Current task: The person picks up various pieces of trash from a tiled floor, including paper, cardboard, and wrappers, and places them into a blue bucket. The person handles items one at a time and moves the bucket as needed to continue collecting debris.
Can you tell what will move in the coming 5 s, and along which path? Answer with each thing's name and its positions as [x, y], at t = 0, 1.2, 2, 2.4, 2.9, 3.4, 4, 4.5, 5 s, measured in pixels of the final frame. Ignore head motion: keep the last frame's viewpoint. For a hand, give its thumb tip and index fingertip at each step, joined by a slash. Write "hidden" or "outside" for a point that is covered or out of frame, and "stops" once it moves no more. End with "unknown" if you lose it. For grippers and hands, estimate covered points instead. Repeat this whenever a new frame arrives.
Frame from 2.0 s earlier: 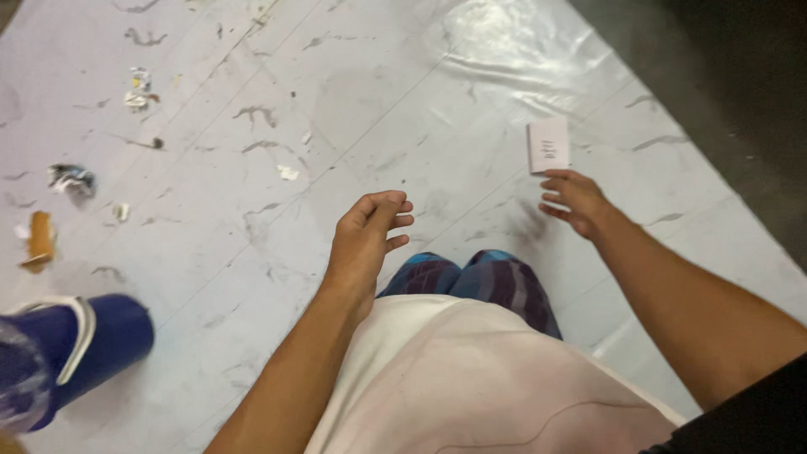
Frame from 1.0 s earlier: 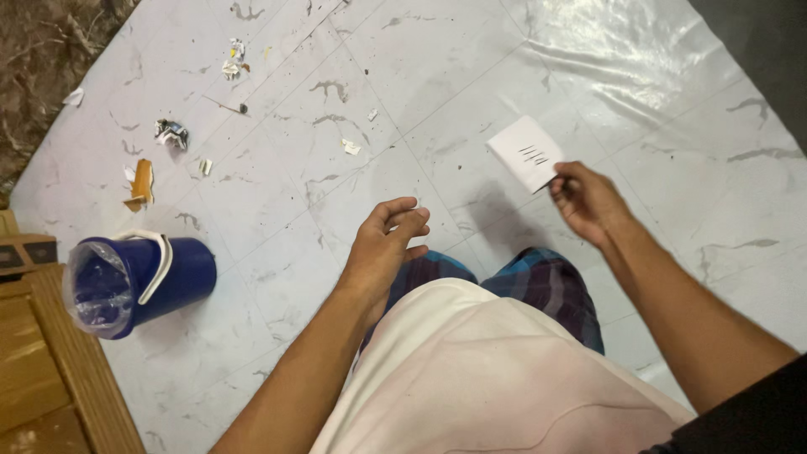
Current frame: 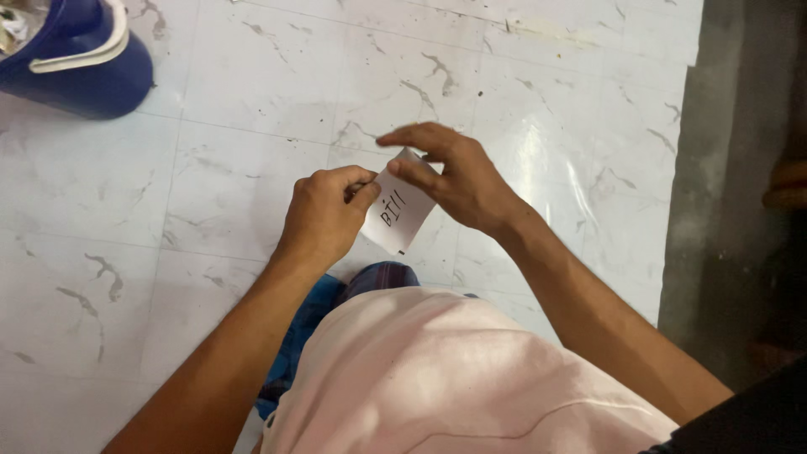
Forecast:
white paper note marked 'Bill': [398, 206] [294, 295] [54, 346] [13, 358] outside outside outside outside outside
torn-off half of white note: hidden [327, 263] [125, 253] [159, 167] [183, 176] [115, 170] outside hidden hidden
left hand: [378, 187]/[377, 183] [224, 299]/[252, 293] outside outside outside outside outside outside outside
right hand: [389, 164]/[379, 142] [330, 249]/[319, 261] [57, 263]/[58, 265] [109, 158]/[101, 165] [124, 207]/[108, 193] [8, 151]/[40, 201] outside outside outside

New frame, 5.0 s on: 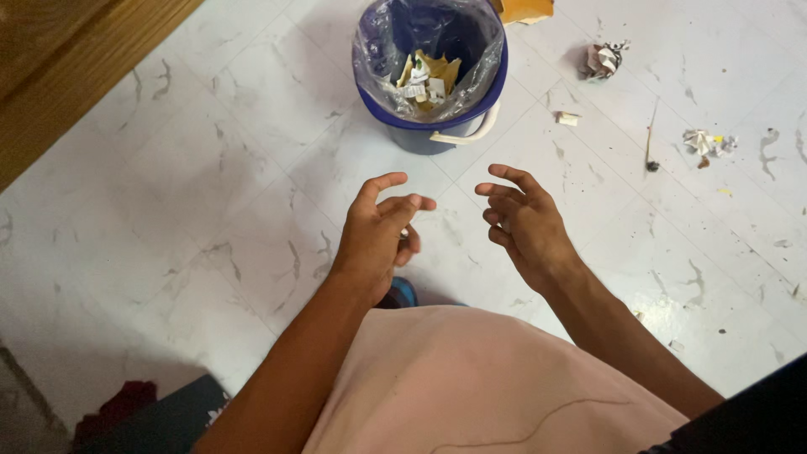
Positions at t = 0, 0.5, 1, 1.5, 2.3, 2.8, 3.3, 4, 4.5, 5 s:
white paper note marked 'Bill': [403, 233] [369, 194] [337, 158] [361, 169] [411, 113] [417, 88] stops
torn-off half of white note: hidden hidden [438, 166] [457, 159] [487, 147] [436, 87] [436, 87] [436, 87] [436, 87] hidden
left hand: [415, 200]/[406, 182] [291, 101]/[313, 166] [283, 133]/[295, 121] [309, 104]/[330, 116] [418, 45]/[425, 55] [378, 9]/[384, 26] [393, 8]/[401, 18] [441, 43]/[452, 52] [538, 176]/[543, 186] [688, 301]/[686, 306]
right hand: [496, 203]/[490, 173] [456, 100]/[435, 139] [361, 120]/[353, 104] [352, 95]/[339, 91] [511, 41]/[488, 52] [515, 4]/[491, 21] [470, 47]/[451, 49] [493, 99]/[470, 105] [588, 229]/[554, 221] [720, 406]/[690, 381]

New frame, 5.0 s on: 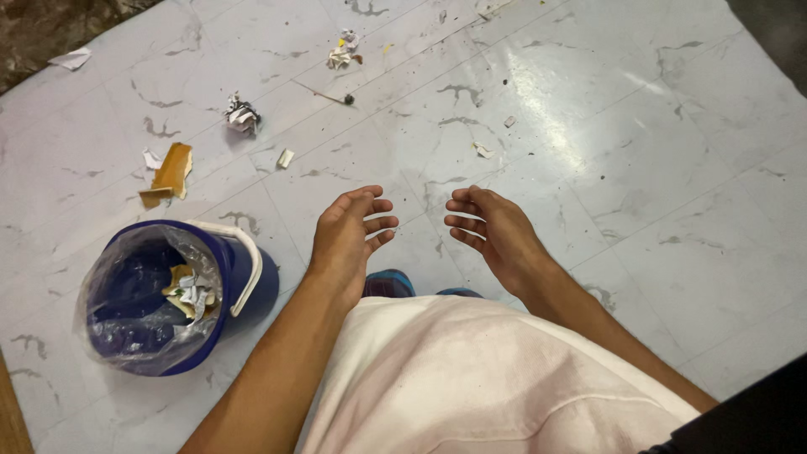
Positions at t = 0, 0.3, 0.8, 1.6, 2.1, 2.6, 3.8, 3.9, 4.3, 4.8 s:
small crumpled white paper scrap: [483, 150] [483, 150] [483, 150] [483, 150] [483, 150] [483, 150] [471, 133] [462, 124] [399, 120] [350, 117]
left hand: [367, 199]/[383, 191] [402, 172]/[414, 171] [387, 138]/[400, 137] [310, 108]/[326, 107] [371, 91]/[382, 94] [407, 111]/[414, 118] [391, 137]/[399, 143] [388, 134]/[397, 140] [384, 117]/[366, 102] [346, 104]/[325, 71]
right hand: [474, 189]/[455, 200] [488, 186]/[475, 192] [466, 167]/[458, 173] [383, 118]/[380, 128] [453, 135]/[451, 137] [480, 164]/[481, 154] [467, 138]/[469, 133] [459, 126]/[460, 122] [405, 102]/[402, 102] [346, 86]/[338, 89]

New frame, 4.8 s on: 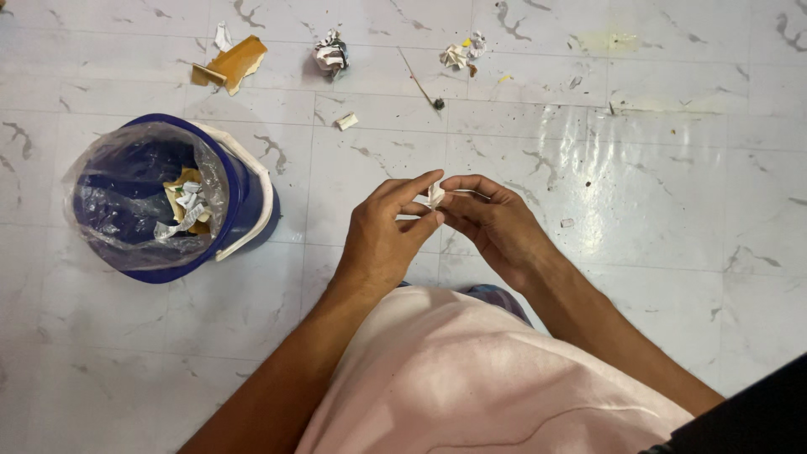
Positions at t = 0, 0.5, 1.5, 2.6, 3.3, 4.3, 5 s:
small crumpled white paper scrap: [435, 195] [387, 186] [260, 177] hidden hidden hidden hidden
left hand: [441, 216]/[442, 170] [367, 180]/[372, 175] [256, 183]/[254, 174] [206, 188]/[194, 175] [447, 169]/[449, 165] [533, 190]/[531, 189] [484, 220]/[482, 219]
right hand: [452, 194]/[443, 187] [399, 192]/[389, 185] [353, 193]/[347, 196] [379, 199]/[371, 206] [496, 187]/[487, 189] [565, 222]/[558, 219] [552, 233]/[564, 222]

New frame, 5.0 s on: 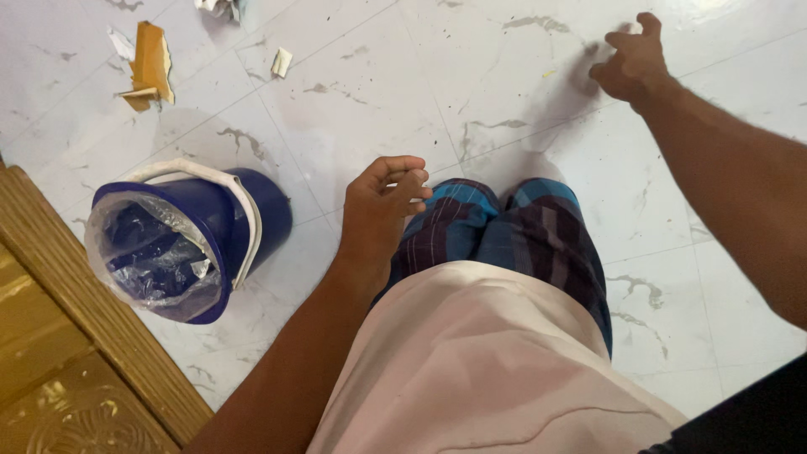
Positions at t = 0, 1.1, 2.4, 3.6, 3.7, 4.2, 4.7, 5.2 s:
tiny pale paper scrap: hidden [437, 162] [270, 370] [108, 359] [94, 347] hidden hidden hidden
blue bucket with plastic liner: [184, 242] [184, 242] [184, 242] [184, 242] [184, 242] [184, 242] [182, 228] [239, 202]
left hand: [418, 179]/[424, 168] [417, 176]/[414, 153] [249, 394]/[261, 377] [98, 370]/[97, 357] [85, 359]/[85, 348] [117, 337]/[98, 340] [152, 327]/[138, 313] [177, 292]/[187, 271]
right hand: [595, 73]/[613, 43] [454, 156]/[449, 154] [252, 393]/[255, 388] [99, 378]/[100, 371] [99, 362]/[101, 356] [167, 306]/[180, 270] [209, 258]/[212, 239] [281, 206]/[285, 183]

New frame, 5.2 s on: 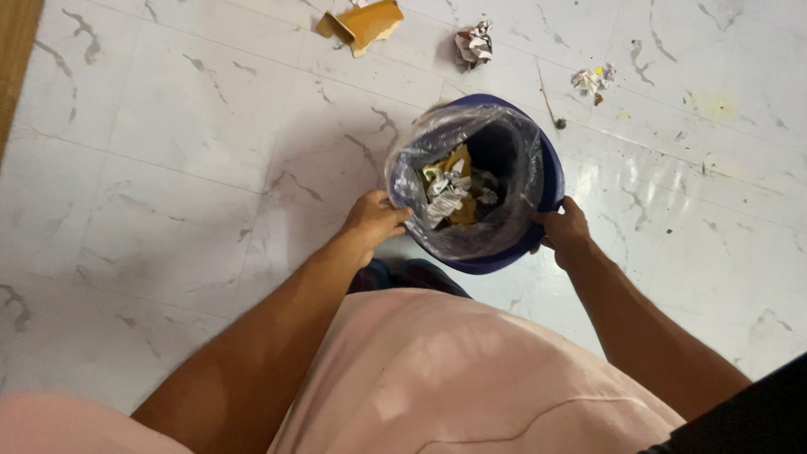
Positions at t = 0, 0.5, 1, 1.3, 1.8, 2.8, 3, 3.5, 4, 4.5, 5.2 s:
blue bucket with plastic liner: [475, 184] [502, 175] stops
left hand: [410, 211]/[400, 198] [325, 212]/[314, 194] [13, 233]/[24, 215] outside outside outside outside outside outside outside outside
right hand: [537, 215]/[544, 203] [555, 195]/[572, 163] [164, 178]/[146, 164] [95, 125]/[80, 113] outside outside outside outside outside outside outside

